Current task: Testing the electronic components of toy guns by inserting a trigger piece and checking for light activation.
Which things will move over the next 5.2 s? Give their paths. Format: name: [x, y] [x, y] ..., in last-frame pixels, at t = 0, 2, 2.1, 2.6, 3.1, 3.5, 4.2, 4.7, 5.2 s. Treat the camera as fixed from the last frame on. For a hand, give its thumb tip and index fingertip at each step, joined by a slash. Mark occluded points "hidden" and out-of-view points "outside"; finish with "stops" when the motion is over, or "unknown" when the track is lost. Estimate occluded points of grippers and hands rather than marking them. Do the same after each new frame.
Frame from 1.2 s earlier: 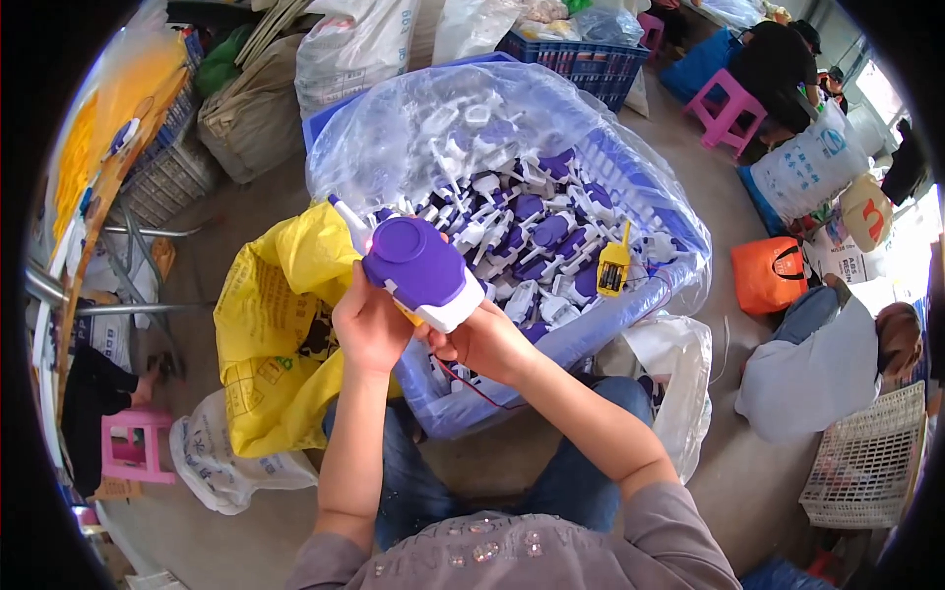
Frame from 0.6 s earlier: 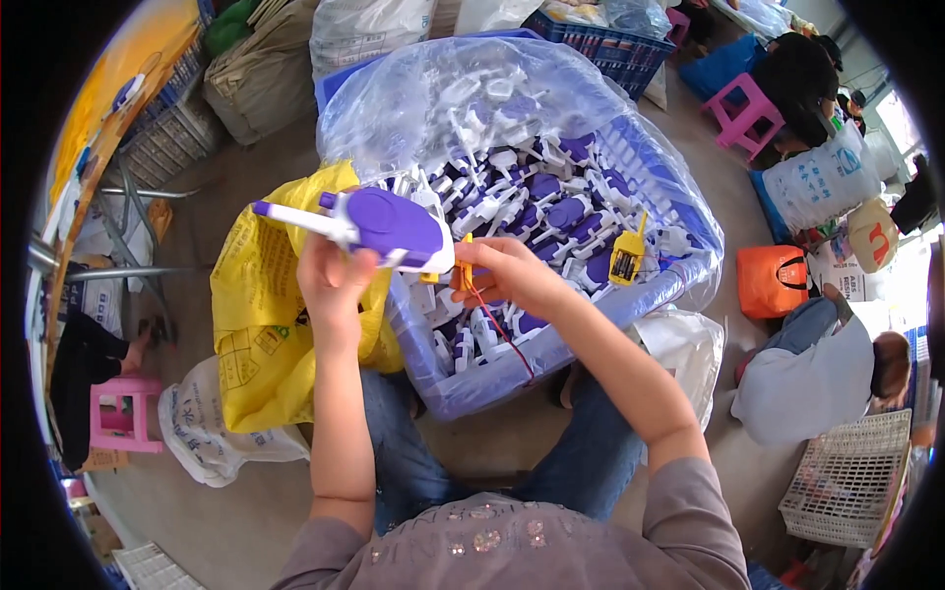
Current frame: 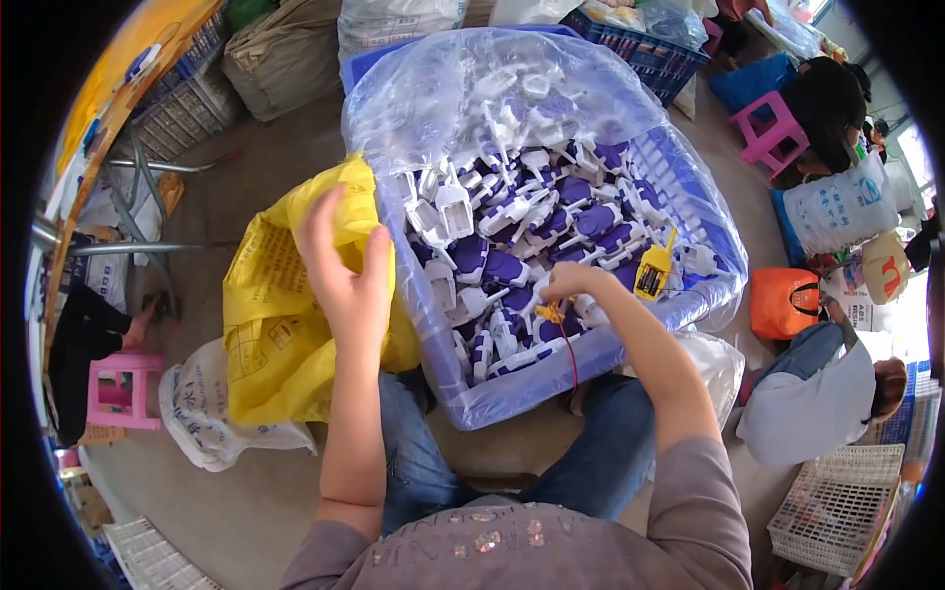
purple and white toy walkie-talkie: hidden [493, 282] [492, 281] [510, 244] [516, 287] [529, 320] [510, 308] [504, 301] [459, 280]
yellow battery tester with red wire: [549, 311] [503, 304] [505, 291] [557, 248] [488, 324] [495, 346] [471, 333] [467, 330] [487, 316]
left hand: [384, 233]/[343, 191] [471, 237]/[513, 266] [471, 240]/[516, 273] [445, 225]/[479, 226] [452, 294]/[510, 236] [494, 328]/[515, 276] [470, 290]/[521, 262] [460, 278]/[502, 254] [361, 283]/[475, 206]
right hand: [547, 297]/[559, 296] [504, 276]/[515, 276] [508, 260]/[519, 263] [535, 239]/[532, 237] [542, 265]/[542, 248] [571, 281]/[571, 246] [569, 343]/[611, 274] [515, 347]/[529, 289] [530, 278]/[478, 267]

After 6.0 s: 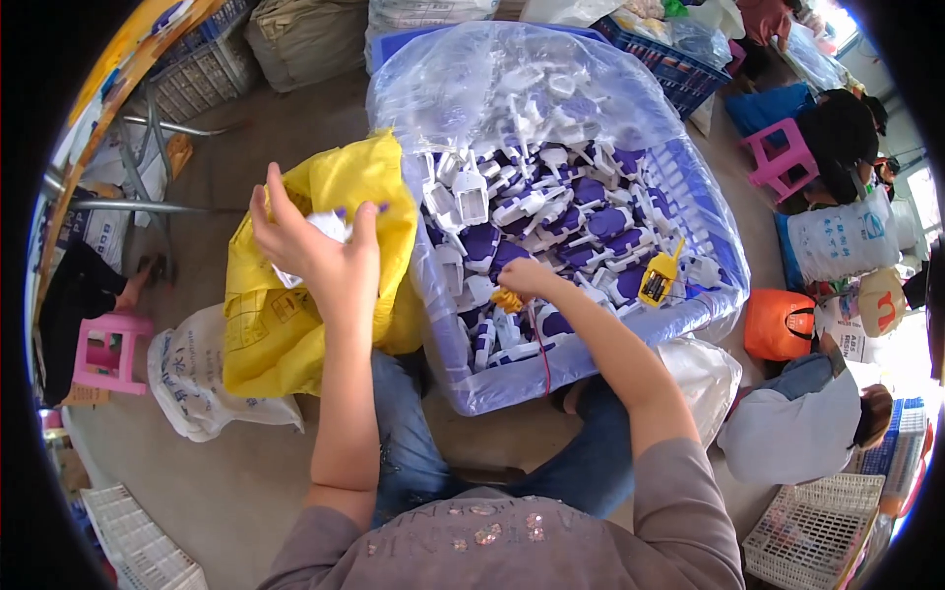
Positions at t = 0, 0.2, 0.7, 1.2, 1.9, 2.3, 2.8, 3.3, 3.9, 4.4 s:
purple and white toy walkie-talkie: hidden hidden [498, 274] [506, 274] [493, 273] [479, 248] [551, 290] [553, 336] [550, 330] [540, 303]
yellow battery tester with red wire: [506, 299] [508, 318] [554, 269] [587, 278] [505, 281] [503, 243] [511, 315] [503, 340] hidden hidden
left hand: [359, 205]/[282, 170] [399, 207]/[350, 158] [422, 200]/[428, 183] [488, 209]/[541, 241] [477, 225]/[505, 239] [440, 209]/[474, 212] [501, 284]/[545, 249] [533, 323]/[560, 291] [544, 343]/[559, 293] [490, 280]/[544, 253]
right hand: [494, 281]/[500, 289] [498, 299]/[503, 300] [551, 254]/[553, 245] [614, 239]/[596, 244] [505, 248]/[517, 254] [501, 230]/[512, 226] [538, 296]/[513, 300] [584, 254]/[578, 261] [577, 273]/[575, 279] [619, 242]/[574, 229]

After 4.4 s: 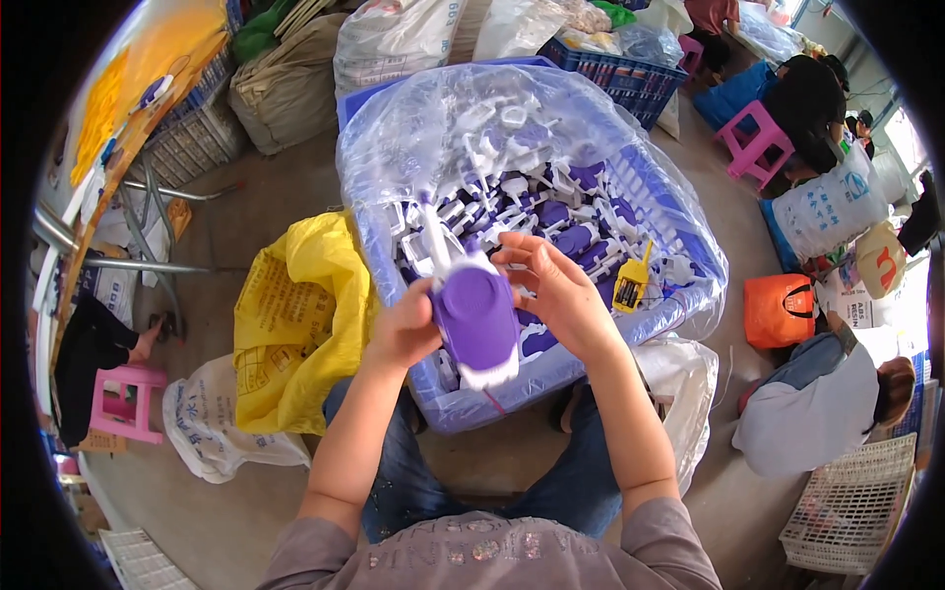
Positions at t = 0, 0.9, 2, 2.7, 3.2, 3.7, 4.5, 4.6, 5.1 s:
purple and white toy walkie-talkie: [475, 317] [440, 294] [442, 306] [461, 310] [391, 292] [329, 275] hidden hidden hidden
purple and white toy walkie-talkie: hidden hidden hidden hidden hidden hidden [485, 239] [482, 230] [447, 268]
yellow battery tester with red wire: hidden [456, 293] hidden [426, 332] [405, 328] [385, 325] [497, 255] [500, 255] [506, 263]
left hand: [419, 300]/[481, 273] [415, 241]/[463, 245] [366, 301]/[454, 252] [415, 300]/[455, 269] [310, 289]/[405, 222] [253, 295]/[299, 232] [336, 295]/[331, 265] [355, 289]/[349, 258] [421, 220]/[471, 240]
right hand: [542, 250]/[505, 247] [474, 312]/[476, 263] [463, 356]/[441, 317] [480, 374]/[503, 301] [494, 289]/[481, 268] [390, 294]/[372, 289] [501, 240]/[501, 218] [499, 236]/[492, 211] [517, 237]/[506, 234]

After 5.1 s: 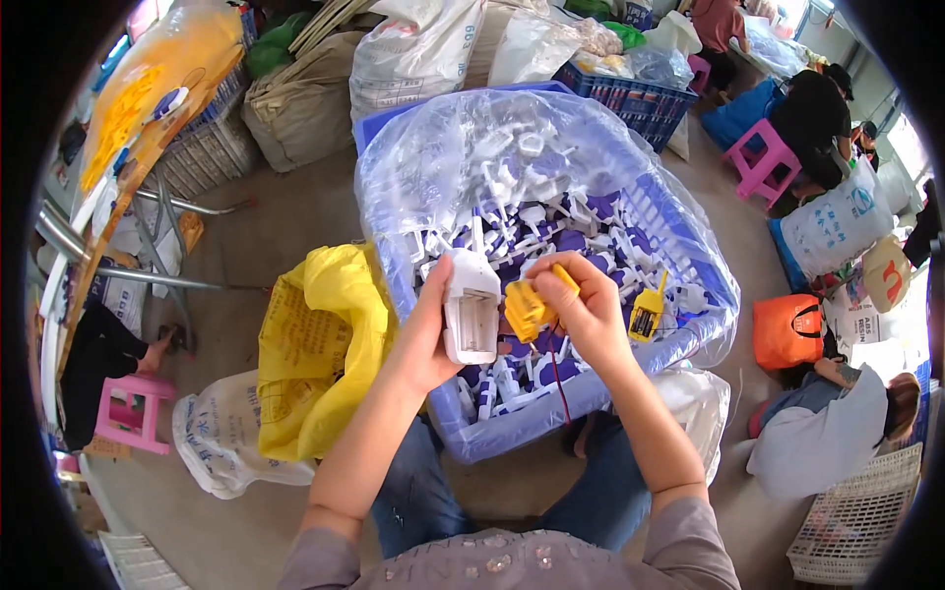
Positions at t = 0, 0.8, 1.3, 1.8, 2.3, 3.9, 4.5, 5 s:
purple and white toy walkie-talkie: [471, 307] [482, 334] [454, 323] [505, 329] [511, 369] [456, 327] [347, 280] hidden
yellow battery tester with red wire: [532, 305] [491, 347] [473, 325] [480, 365] [467, 379] hidden [467, 324] [516, 315]
left hand: [446, 260]/[495, 279] [468, 296]/[494, 305] [442, 287]/[459, 290] [437, 329]/[514, 301] [481, 367]/[512, 328] [379, 338]/[472, 276] [345, 314]/[314, 249] [372, 292]/[338, 258]
right hand: [543, 280]/[531, 275] [492, 317]/[502, 324] [477, 314]/[492, 304] [503, 338]/[473, 361] [534, 308]/[524, 303] [513, 331]/[465, 303] [471, 311]/[474, 313] [514, 302]/[514, 295]

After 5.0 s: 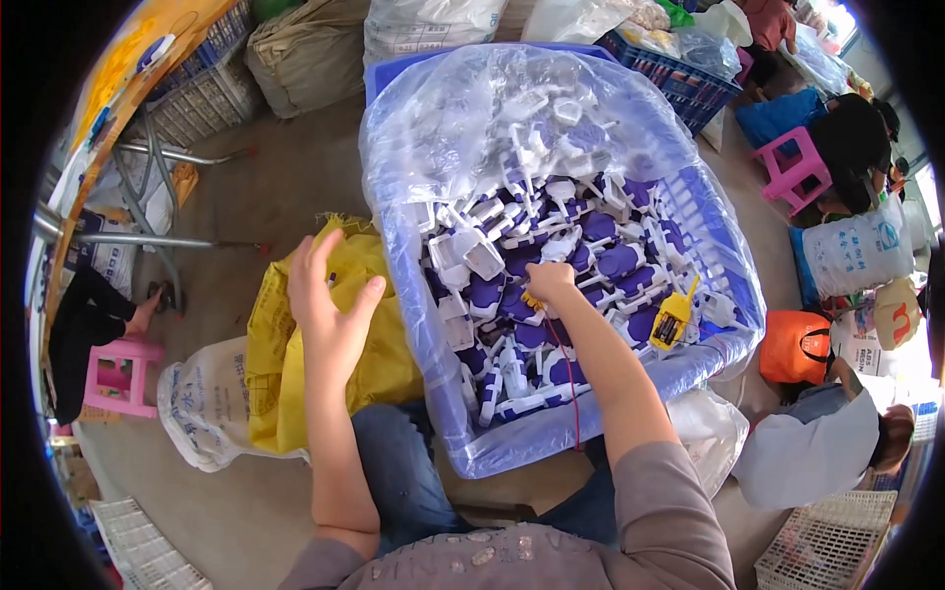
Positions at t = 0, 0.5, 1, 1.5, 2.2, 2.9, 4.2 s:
purple and white toy walkie-talkie: hidden [510, 362] [531, 326] [515, 328] [520, 347] [612, 333] [548, 357]
yellow battery tester with red wire: [532, 298] [617, 333] [659, 270] [596, 335] [530, 366] [569, 364] [506, 391]
left hand: [376, 281]/[337, 237] [458, 303]/[477, 273] [530, 276]/[543, 289] [496, 260]/[534, 291] [510, 292]/[533, 306] [535, 338]/[555, 279] [518, 366]/[529, 303]
right hand: [532, 284]/[532, 276] [586, 284]/[563, 300] [679, 251]/[644, 233] [638, 295]/[609, 310] [544, 322]/[549, 334] [591, 313]/[575, 298] [587, 429]/[590, 338]

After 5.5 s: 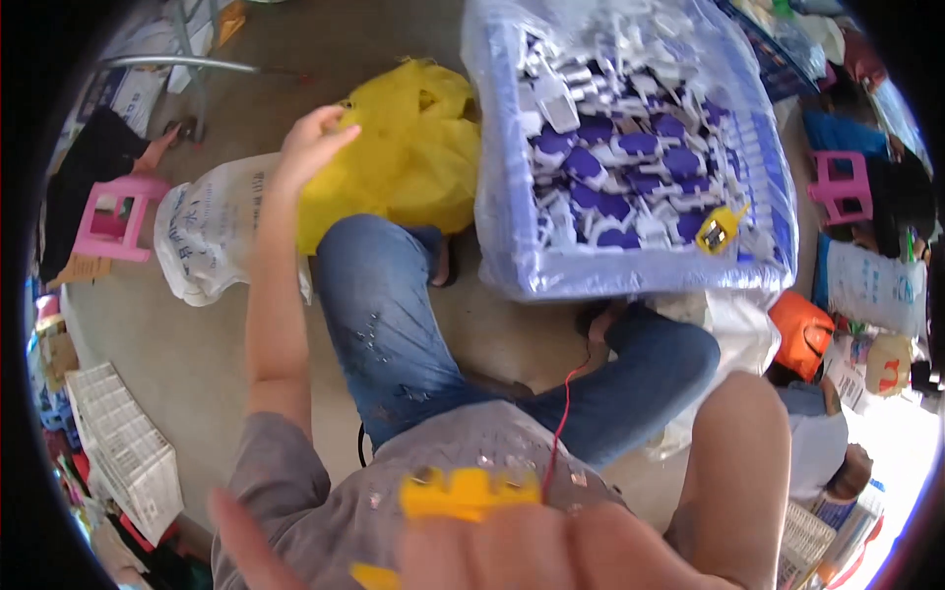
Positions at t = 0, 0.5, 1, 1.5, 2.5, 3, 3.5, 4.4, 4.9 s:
yellow battery tester with red wire: [467, 497] [633, 290] [622, 258] [417, 149] [451, 159] [598, 78] [639, 171] [726, 223] [666, 188]
yellow woven sack: [396, 155] [373, 159] [359, 131] [308, 138] [366, 141] [313, 15] [478, 57] [494, 36] [494, 36]
clear plastic crate liner: [605, 22] [605, 22] [605, 22] [605, 22] [605, 22] [605, 22] [605, 22] [605, 22] outside
left hand: [343, 131]/[331, 114] [361, 152]/[326, 134] [481, 91]/[473, 81] [269, 126]/[249, 133] [320, 117]/[318, 131] unknown
right hand: [448, 537]/[479, 489] [640, 302]/[620, 206] [622, 257]/[626, 168] [435, 163]/[373, 60] [450, 171]/[452, 146] [574, 87]/[594, 58] [632, 176]/[659, 113] [732, 208]/[719, 202] [672, 181]/[664, 170]

